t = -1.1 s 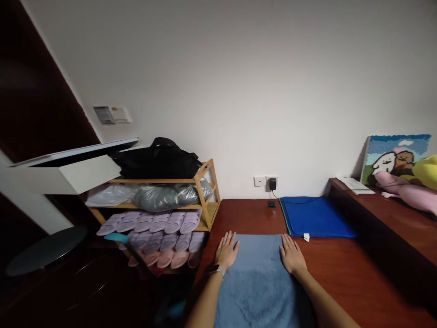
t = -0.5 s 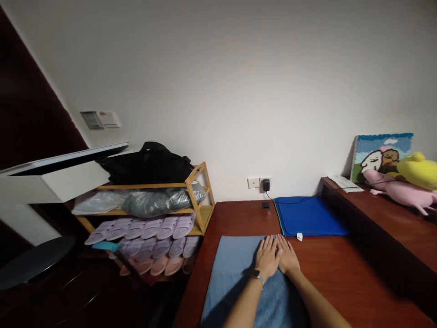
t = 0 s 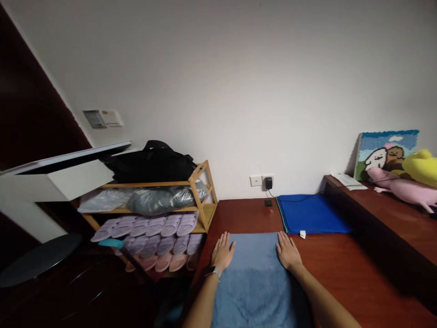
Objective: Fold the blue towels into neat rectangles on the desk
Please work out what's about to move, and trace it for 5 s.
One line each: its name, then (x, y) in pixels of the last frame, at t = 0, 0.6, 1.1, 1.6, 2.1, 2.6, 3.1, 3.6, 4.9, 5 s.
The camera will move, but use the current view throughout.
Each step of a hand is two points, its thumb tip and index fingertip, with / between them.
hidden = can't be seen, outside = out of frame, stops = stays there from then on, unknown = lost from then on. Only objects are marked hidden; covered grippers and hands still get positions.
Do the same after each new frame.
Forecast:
light grey-blue towel: (254, 278) (254, 278) (254, 278) (254, 278) (254, 278) (254, 278) (254, 278) (254, 278) (254, 302) (254, 307)
left hand: (234, 242)/(229, 233) (281, 249)/(277, 237) (233, 246)/(229, 235) (235, 246)/(231, 235) (269, 277)/(263, 259) (228, 285)/(224, 267) (275, 303)/(270, 278) (241, 303)/(239, 280) unknown
right hand: (277, 244)/(279, 233) (277, 245)/(277, 233) (276, 242)/(278, 232) (283, 263)/(285, 250) (283, 264)/(286, 250) (286, 272)/(287, 256) (288, 298)/(289, 277) (288, 298)/(289, 277) outside outside/(300, 317)

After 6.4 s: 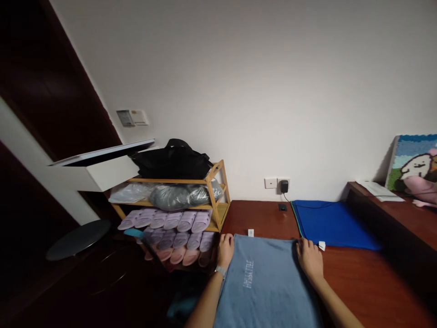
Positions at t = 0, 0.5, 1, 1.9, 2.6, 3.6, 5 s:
left hand: (232, 237)/(234, 237) (233, 237)/(235, 239) (245, 241)/(243, 232) (248, 245)/(246, 234) (289, 261)/(287, 246) (297, 292)/(295, 271) (234, 305)/(229, 283)
right hand: (298, 244)/(301, 241) (297, 246)/(296, 241) (291, 251)/(293, 240) (293, 252)/(293, 240) (294, 259)/(294, 246) (298, 284)/(296, 266) (304, 316)/(303, 292)

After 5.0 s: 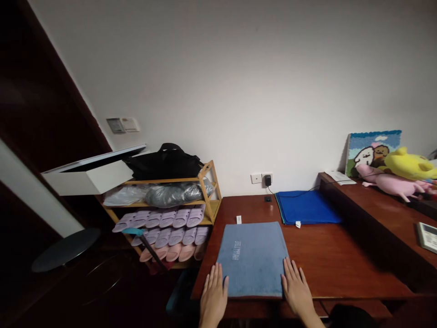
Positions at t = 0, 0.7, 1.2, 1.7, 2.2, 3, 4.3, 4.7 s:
left hand: (227, 279)/(222, 263) (240, 255)/(239, 242) (243, 236)/(240, 227) (235, 233)/(233, 223) (251, 236)/(248, 227) (263, 262)/(261, 247) (206, 306)/(215, 290) (198, 297)/(205, 287)
right hand: (282, 277)/(283, 262) (273, 233)/(276, 224) (273, 233)/(276, 225) (272, 233)/(274, 224) (272, 232)/(274, 223) (275, 259)/(277, 246) (289, 303)/(282, 286) (299, 288)/(293, 280)

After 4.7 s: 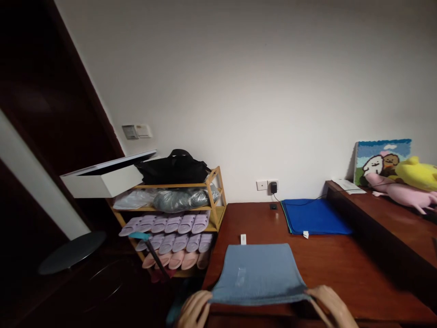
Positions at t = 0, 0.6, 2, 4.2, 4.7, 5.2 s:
light grey-blue towel: (258, 274) (265, 268) (255, 256) (255, 256) (255, 256) (245, 274)
stack of flat blue and green towels: (315, 217) (315, 217) (315, 217) (316, 219) (332, 255) (342, 260)
left hand: (205, 306)/(212, 297) (228, 227)/(228, 225) (245, 239)/(244, 229) unknown
right hand: (311, 302)/(304, 293) (292, 227)/(292, 230) (281, 243)/(282, 234) (315, 241)/(314, 233) (330, 291)/(326, 273) (285, 314)/(277, 310)

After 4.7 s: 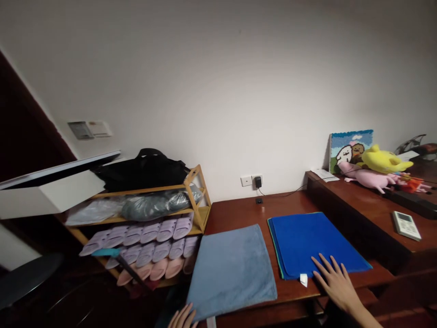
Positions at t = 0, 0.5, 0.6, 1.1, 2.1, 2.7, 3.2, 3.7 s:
light grey-blue towel: (234, 269) (231, 278) (232, 281) (277, 315) (317, 238) (316, 239) (319, 249) hidden
stack of flat blue and green towels: (314, 243) (323, 249) (323, 249) (323, 249) (323, 249) (331, 257) (338, 273) (325, 276)
right hand: (314, 276)/(310, 259) (274, 308)/(266, 306) (277, 302)/(271, 304) (332, 252)/(330, 249) (362, 254)/(357, 253) (357, 247)/(355, 247) (354, 249)/(353, 249) (314, 314)/(296, 284)

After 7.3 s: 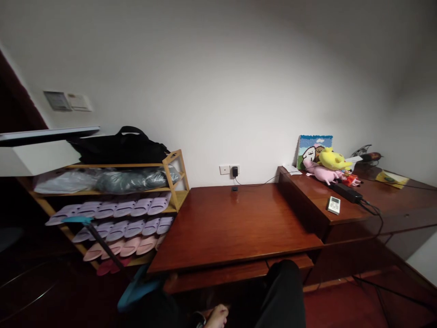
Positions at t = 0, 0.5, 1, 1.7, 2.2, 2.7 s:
narrow folded royal blue towel: hidden hidden hidden (208, 194) (209, 198) (205, 222)
left hand: (234, 311)/(227, 315) (240, 302)/(239, 300) (188, 231)/(188, 225) (184, 235)/(186, 226) stops

